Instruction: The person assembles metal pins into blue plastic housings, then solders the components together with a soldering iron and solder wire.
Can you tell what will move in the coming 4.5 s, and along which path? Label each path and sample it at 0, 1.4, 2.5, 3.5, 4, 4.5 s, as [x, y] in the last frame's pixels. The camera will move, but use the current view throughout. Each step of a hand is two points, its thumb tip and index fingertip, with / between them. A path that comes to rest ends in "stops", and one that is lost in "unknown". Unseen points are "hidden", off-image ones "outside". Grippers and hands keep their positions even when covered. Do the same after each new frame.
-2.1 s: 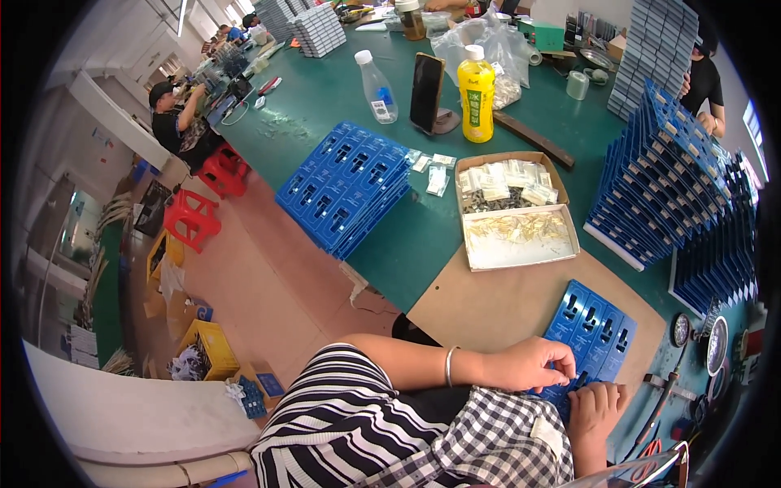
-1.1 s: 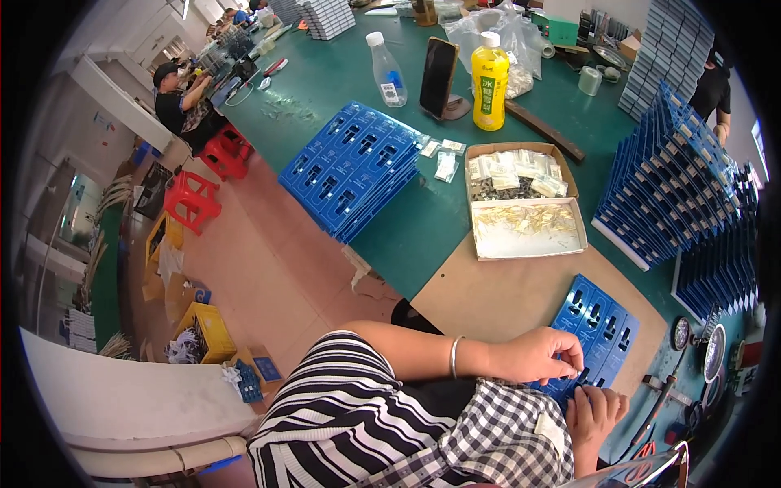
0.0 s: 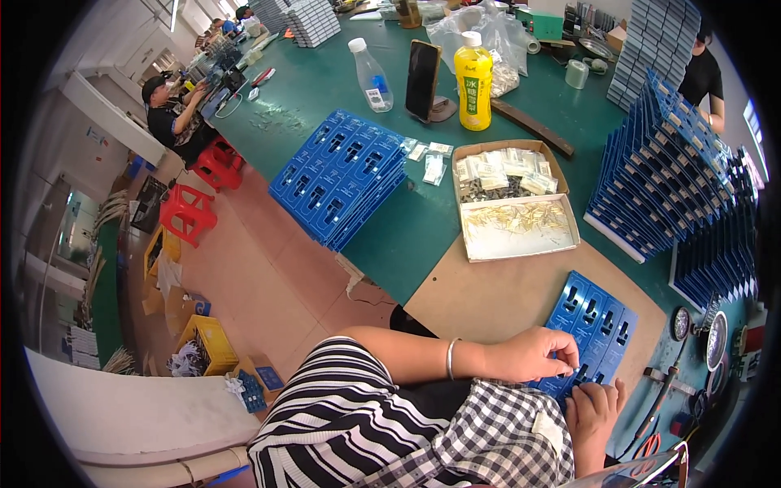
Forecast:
left hand: [568, 372]/[571, 367] [543, 363]/[551, 360] [551, 370]/[554, 368] [546, 386]/[562, 382] [545, 361]/[553, 357] [540, 357]/[545, 351]
right hand: [572, 401]/[577, 392] [583, 382]/[595, 363] [579, 388]/[582, 379] [554, 396]/[561, 394] [579, 380]/[584, 377] [579, 378]/[583, 375]

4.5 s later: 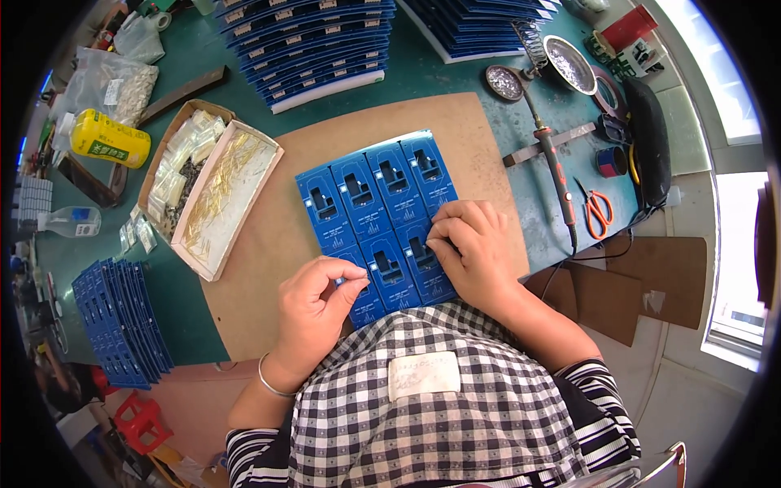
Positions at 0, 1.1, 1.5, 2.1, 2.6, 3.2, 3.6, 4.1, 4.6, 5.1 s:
small bunch of gold metal pins: hidden hidden hidden hidden hidden hidden [213, 181] [222, 185] [334, 280] [382, 301]
left hand: [362, 280]/[358, 273] [385, 275]/[384, 269] [387, 273]/[384, 266] [396, 299]/[400, 274] [213, 217]/[209, 205] [212, 193]/[211, 187] [210, 190]/[210, 184] [215, 190]/[216, 176] [325, 287]/[330, 269] [374, 308]/[377, 284]
right hand: [435, 244]/[434, 239] [431, 254]/[425, 241] [432, 254]/[427, 241] [441, 252]/[432, 240] [442, 249]/[434, 238] [441, 242]/[435, 237] [443, 233]/[437, 230] [449, 225]/[442, 222] [455, 231]/[446, 224] [428, 286]/[418, 281]

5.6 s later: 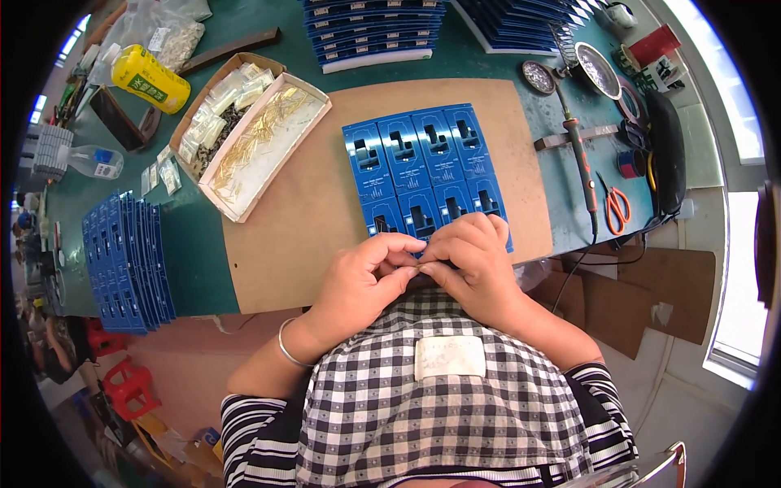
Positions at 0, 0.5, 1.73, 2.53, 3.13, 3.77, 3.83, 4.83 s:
small bunch of gold metal pins: [417, 265] [418, 257] [405, 255] [395, 256] [396, 256] [376, 244] stops
left hand: [410, 272]/[417, 243] [406, 265]/[413, 249] [398, 260]/[396, 241] [388, 261]/[389, 246] [391, 262]/[391, 246] [368, 253]/[367, 244] stops
right hand: [426, 268]/[427, 260] [449, 247]/[452, 242] [447, 248]/[442, 241] [447, 258]/[437, 236] [444, 257]/[435, 237] [420, 245]/[417, 238] [419, 245]/[417, 239] [408, 242]/[411, 237]

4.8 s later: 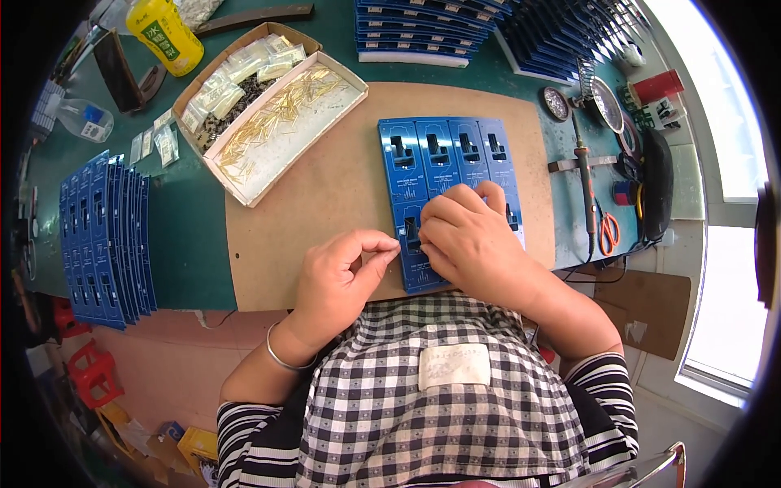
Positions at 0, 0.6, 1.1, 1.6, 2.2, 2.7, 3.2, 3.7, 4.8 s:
grey and orange soldering iron: [585, 173] [585, 173] [585, 173] [585, 173] [585, 173] [593, 188] [502, 191] [561, 169] [502, 183]
thin solder wire: hidden hidden hidden hidden hidden hidden [463, 240] [355, 157] [368, 182]
small bunch of gold metal pins: [398, 249] [399, 250] [400, 248] [258, 114] hidden hidden hidden hidden hidden
left hand: [389, 255]/[389, 244] [390, 251]/[392, 244] [391, 254]/[391, 243] [255, 116]/[255, 109] [254, 149]/[263, 141] [394, 234]/[394, 210] [452, 248]/[450, 232] [330, 180]/[332, 166] [348, 200]/[345, 194]
right hand: [429, 247]/[433, 242] [439, 261]/[433, 245] [426, 281]/[425, 245] [427, 275]/[422, 244] [578, 201]/[568, 182] [597, 205]/[588, 191] [470, 243]/[489, 230] [556, 207]/[559, 157] [496, 184]/[500, 192]

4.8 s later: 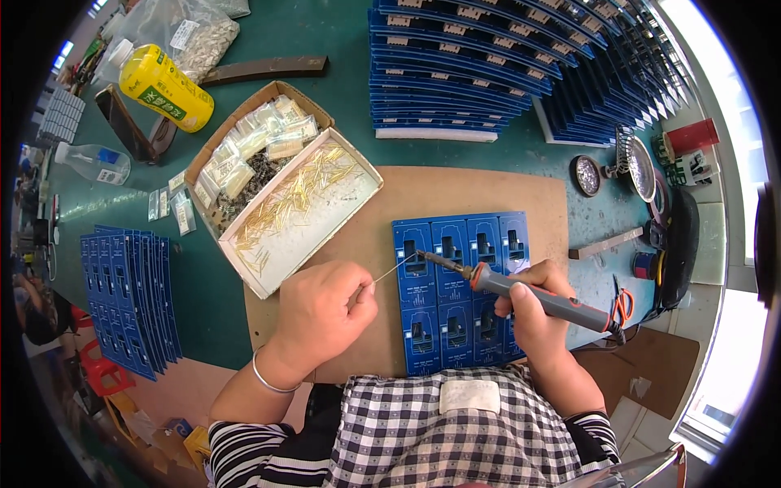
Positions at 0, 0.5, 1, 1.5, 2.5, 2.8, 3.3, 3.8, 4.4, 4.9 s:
grey and orange soldering iron: [512, 288] [513, 290] [527, 296] [547, 290] [531, 294] [562, 289] [555, 286] [568, 292] [577, 284] [578, 290]
thin solder wire: [382, 276] [385, 274] [373, 265] [406, 267] [423, 269] [434, 262] [452, 257] [456, 260] [483, 248] [482, 258]
left hand: [362, 290]/[359, 289] [366, 288]/[363, 287] [355, 283]/[352, 281] [382, 280]/[382, 279] [400, 279]/[398, 280] [409, 270]/[409, 273] [429, 264]/[431, 262] [433, 267]/[433, 267] [460, 253]/[462, 253] [459, 263]/[460, 263]
right hand: [507, 285]/[511, 288] [507, 287]/[512, 290] [522, 295]/[529, 288] [550, 295]/[549, 279] [533, 300]/[534, 287] [562, 293]/[561, 285] [556, 290]/[554, 281] [568, 294]/[567, 285] [576, 290]/[574, 279] [577, 296]/[575, 285]

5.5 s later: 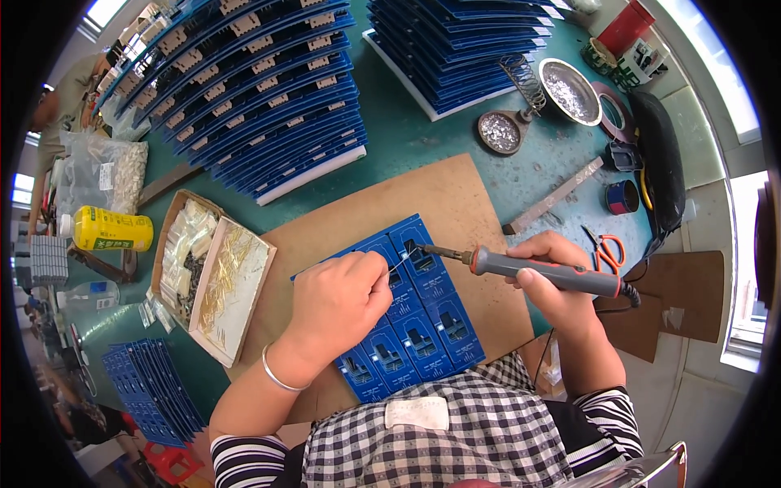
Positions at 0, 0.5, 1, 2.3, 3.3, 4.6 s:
grey and orange soldering iron: [512, 267] [527, 301] [517, 306] [528, 308] [489, 323] [458, 338]
thin solder wire: [397, 265] [386, 268] [407, 274] [373, 269] [379, 285] [345, 300]
left hand: [376, 278]/[374, 278] [369, 280]/[365, 282] [378, 286]/[388, 277] [350, 284]/[355, 273] [362, 289]/[360, 285] [329, 307]/[324, 305]
right hand: [514, 273]/[512, 257] [530, 315]/[522, 291] [523, 320]/[506, 303] [535, 332]/[521, 306] [498, 338]/[478, 320] [470, 352]/[444, 334]

